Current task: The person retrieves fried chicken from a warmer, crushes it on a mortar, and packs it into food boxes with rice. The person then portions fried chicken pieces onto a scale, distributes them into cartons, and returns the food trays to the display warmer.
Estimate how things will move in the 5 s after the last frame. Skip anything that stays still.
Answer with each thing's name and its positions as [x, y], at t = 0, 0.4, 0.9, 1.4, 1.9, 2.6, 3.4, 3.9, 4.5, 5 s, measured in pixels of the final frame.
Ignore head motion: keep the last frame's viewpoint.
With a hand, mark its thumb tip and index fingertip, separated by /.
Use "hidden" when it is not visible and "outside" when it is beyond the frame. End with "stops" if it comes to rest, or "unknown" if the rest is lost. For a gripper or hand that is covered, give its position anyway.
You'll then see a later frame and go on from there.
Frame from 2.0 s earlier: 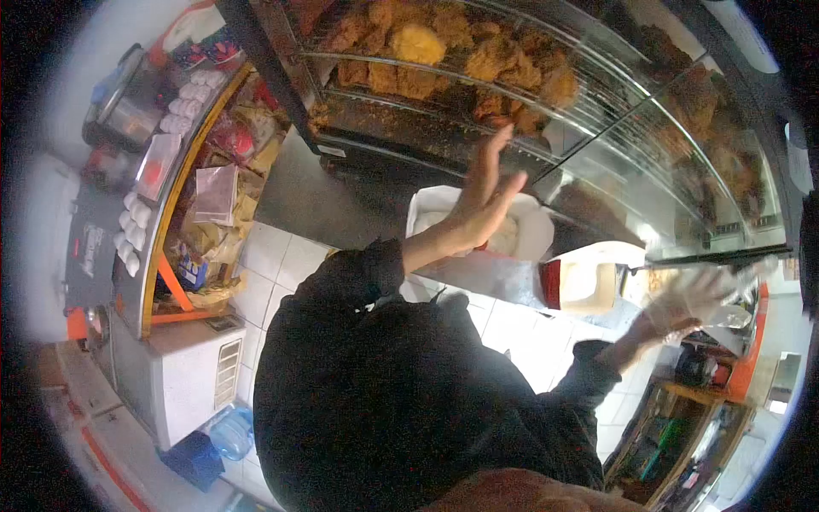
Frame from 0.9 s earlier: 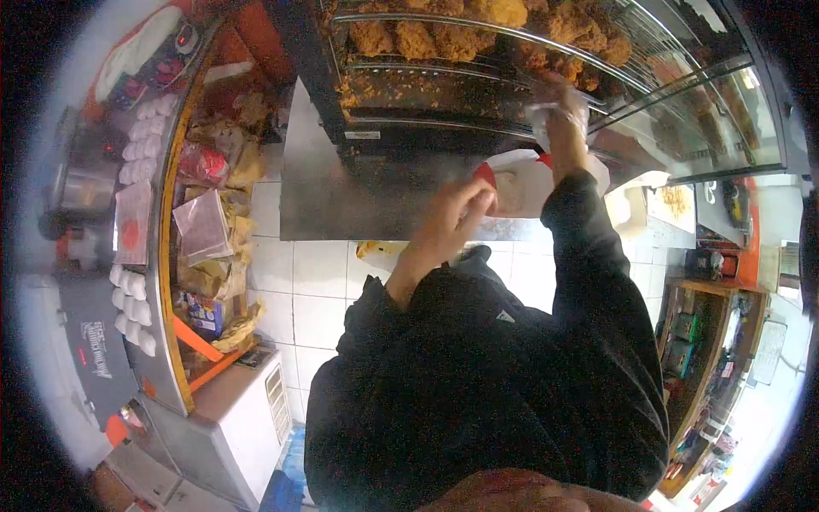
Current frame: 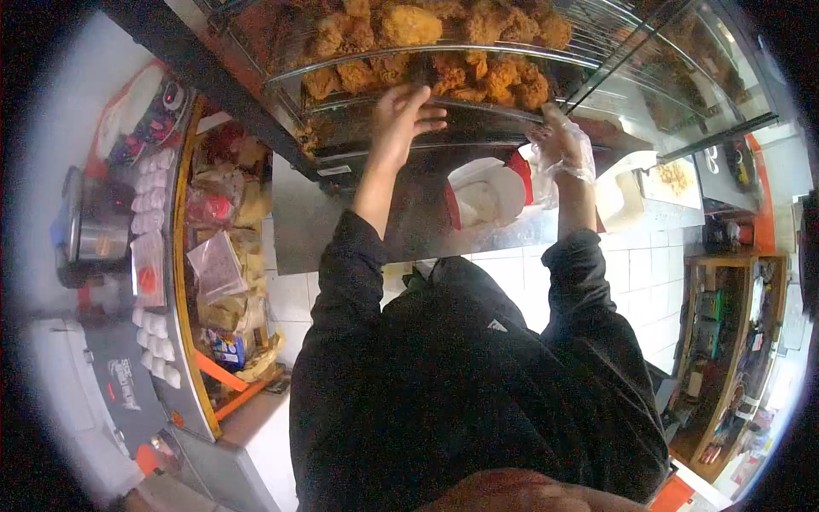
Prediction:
metal tray of large fried chicken pieces: [489, 79] [487, 96] [486, 114] [470, 130] [472, 128] [472, 127] [472, 136] [468, 140] [471, 99] [475, 97]
left hand: [427, 88]/[424, 90] [404, 109]/[404, 112] [395, 146]/[387, 136] [366, 164]/[372, 155] [367, 155]/[371, 152] [377, 106]/[366, 137] [383, 126]/[372, 148] [335, 149]/[340, 174] [438, 172]/[450, 180] [433, 182]/[431, 181]
right hand: [550, 107]/[542, 104] [550, 132]/[544, 127] [559, 159]/[552, 155] [537, 192]/[533, 185] [556, 164]/[544, 163] [556, 129]/[543, 135] [552, 156]/[556, 147] [546, 167]/[549, 158] [531, 115]/[523, 119] [536, 144]/[535, 133]

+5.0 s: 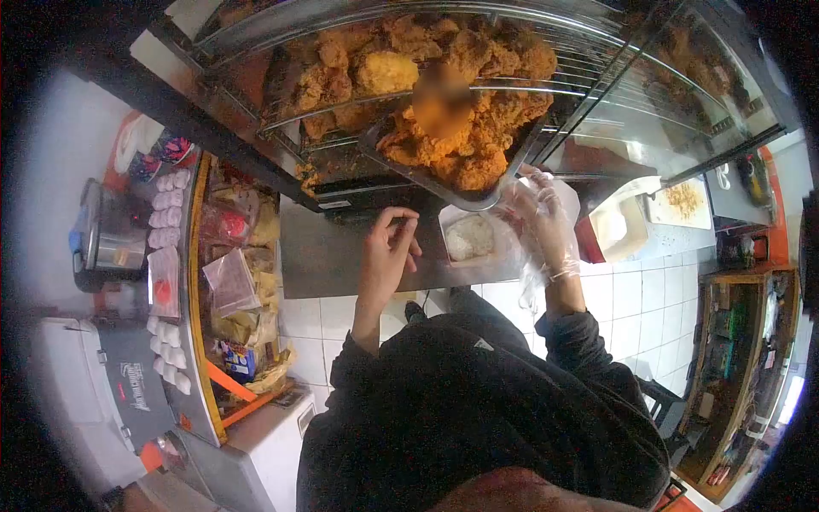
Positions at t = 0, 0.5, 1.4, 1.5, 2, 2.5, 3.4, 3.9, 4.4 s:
left hand: [417, 222]/[418, 220] [438, 247]/[419, 225] [417, 259]/[410, 218] [419, 266]/[413, 229] [382, 252]/[385, 236] [392, 255]/[399, 236] [284, 255]/[281, 247] [292, 253]/[292, 247] [295, 253]/[295, 247]
right hand: [515, 185]/[520, 170] [536, 165]/[536, 149] [466, 147]/[486, 120] [455, 183]/[464, 145] [481, 144]/[477, 132] [485, 162]/[488, 149] [506, 138]/[505, 135] [499, 115]/[502, 110] [504, 124]/[502, 121]

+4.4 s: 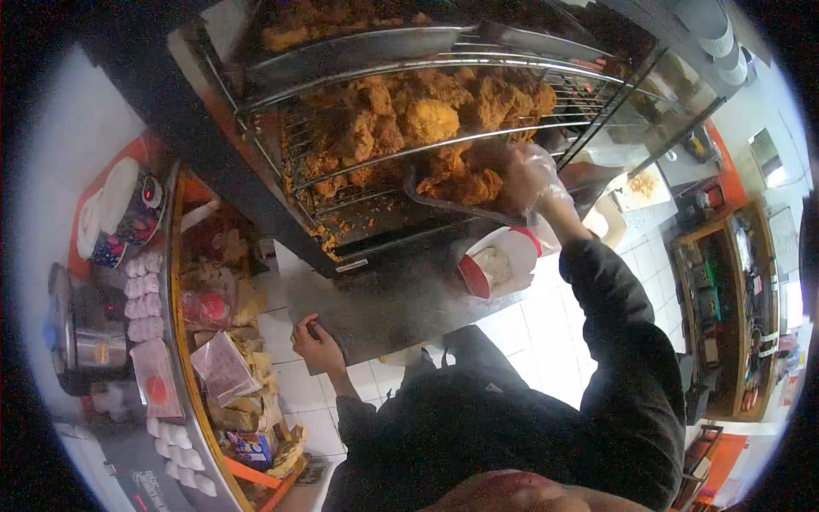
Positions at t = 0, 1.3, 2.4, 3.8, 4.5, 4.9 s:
large fried chicken piece: hidden hidden [617, 183] [645, 111] stops
left hand: [316, 324]/[314, 318] [314, 325]/[313, 319] [301, 342]/[297, 337] [559, 317]/[549, 316] [591, 362]/[580, 365] [597, 335]/[585, 343]
right hand: [508, 160]/[505, 157] [517, 169]/[532, 139] [635, 219]/[635, 199] [634, 114]/[629, 107] [625, 98]/[625, 97] [635, 100]/[634, 100]

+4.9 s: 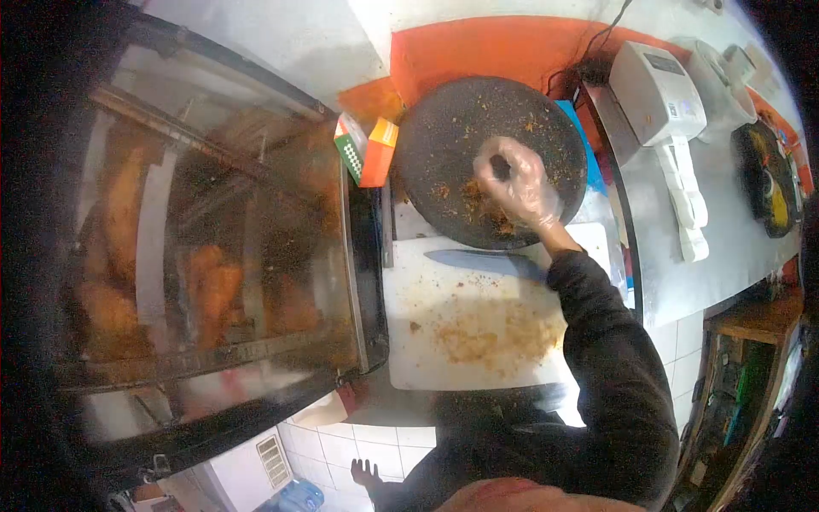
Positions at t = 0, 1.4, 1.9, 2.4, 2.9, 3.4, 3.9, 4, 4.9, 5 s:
large fried chicken piece: [481, 195] [481, 195] [481, 195] [481, 195] [486, 205] [492, 243] [330, 483] [314, 455] [314, 401] [323, 408]
dark stone pestle: [500, 169] [476, 146] [457, 176] [533, 123] [553, 181] [553, 181] hidden hidden hidden hidden
red and white food box with hinged lid: [322, 408] [322, 408] [322, 408] [322, 408] [322, 408] [322, 408] [316, 371] [324, 359] [374, 329] [388, 324]
left hand: [351, 466]/[351, 462] [381, 460]/[377, 454] [390, 469]/[387, 465] [387, 476]/[383, 470] [391, 468]/[389, 462] [395, 489]/[395, 482] [315, 411]/[288, 401] [320, 404]/[293, 388] [307, 408]/[294, 393] [316, 410]/[307, 390]
right hand: [488, 159]/[491, 157] [463, 142]/[470, 139] [454, 163]/[457, 160] [528, 92]/[546, 89] [488, 215]/[471, 181] [490, 198]/[476, 181] [361, 470]/[335, 451] [333, 447]/[316, 425] [312, 408]/[312, 389] [317, 404]/[315, 387]

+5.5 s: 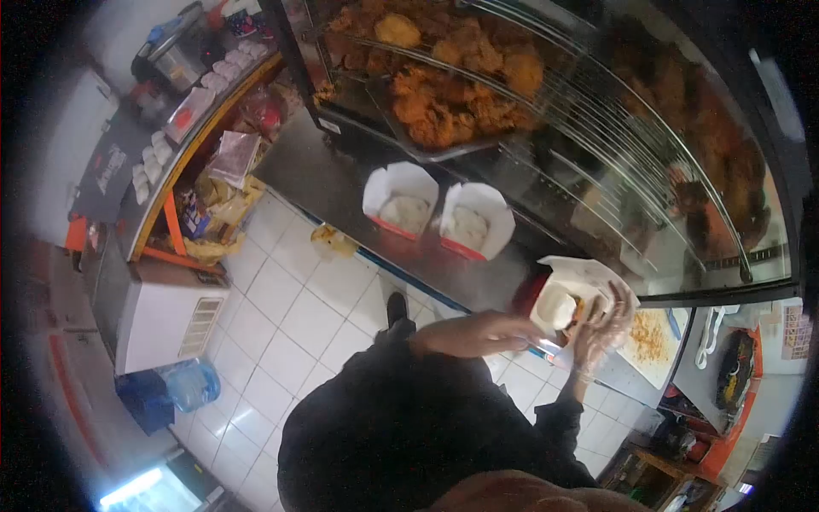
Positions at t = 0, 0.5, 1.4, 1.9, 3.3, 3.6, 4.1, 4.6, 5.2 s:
metal tray of large fried chicken pieces: [448, 109] [448, 109] [448, 109] [448, 109] [444, 111] [464, 107] [495, 110] [491, 102] [491, 102]
small fried chicken piece: hidden hidden [499, 146] [575, 289] [545, 301] stops
left hand: [524, 349]/[543, 335] [331, 186]/[334, 180] [334, 188]/[335, 183] [334, 187]/[338, 183] [401, 137]/[404, 142] [449, 131]/[450, 139] [496, 139]/[498, 146] [597, 190]/[642, 193] [559, 146]/[602, 146]
right hand: [601, 297]/[611, 282] [475, 127]/[480, 126] [475, 144]/[479, 102] [566, 294]/[579, 287] [563, 293]/[569, 286] [550, 280]/[554, 270] [579, 333]/[592, 325] [584, 303]/[616, 302] [644, 228]/[656, 210]

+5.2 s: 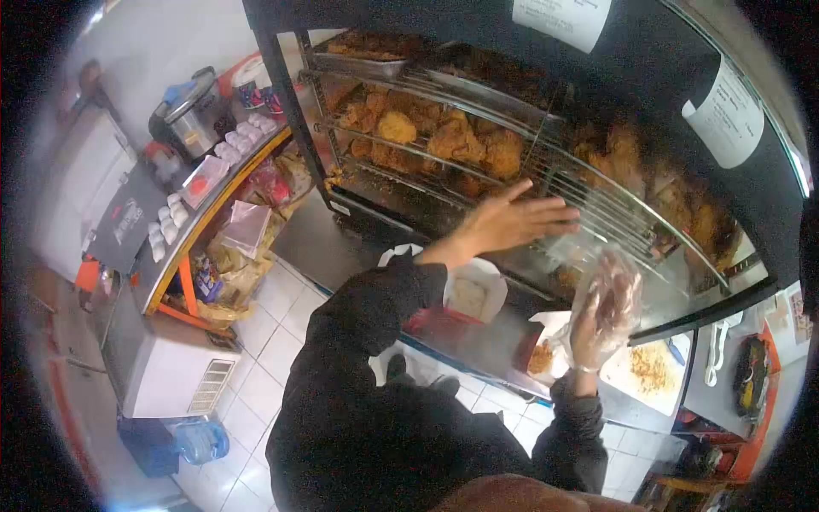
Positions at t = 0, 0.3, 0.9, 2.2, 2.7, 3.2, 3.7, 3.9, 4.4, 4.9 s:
metal tray of bite-size fried chicken: [365, 54] [365, 54] [333, 52] [295, 180] [504, 440] [628, 423] [636, 375] [635, 379] [624, 388] [624, 388]
sliding glass warmer door: [627, 218] [611, 227] [611, 227] [611, 227] hidden hidden hidden hidden hidden hidden
left hand: [536, 220]/[570, 215] [496, 217]/[517, 198] [291, 154]/[305, 150] [164, 206]/[191, 182] [361, 445]/[376, 408] [594, 429]/[598, 417] [619, 397]/[615, 385] [619, 407]/[611, 394] [586, 448]/[582, 441] [551, 459]/[548, 455]
right hand: [605, 279]/[614, 263] [508, 239]/[503, 210] [361, 68]/[351, 44] [307, 288]/[327, 303] outside [622, 477]/[620, 471] [649, 423]/[643, 421] [632, 437]/[627, 435] [600, 423]/[608, 417] [600, 423]/[604, 417]

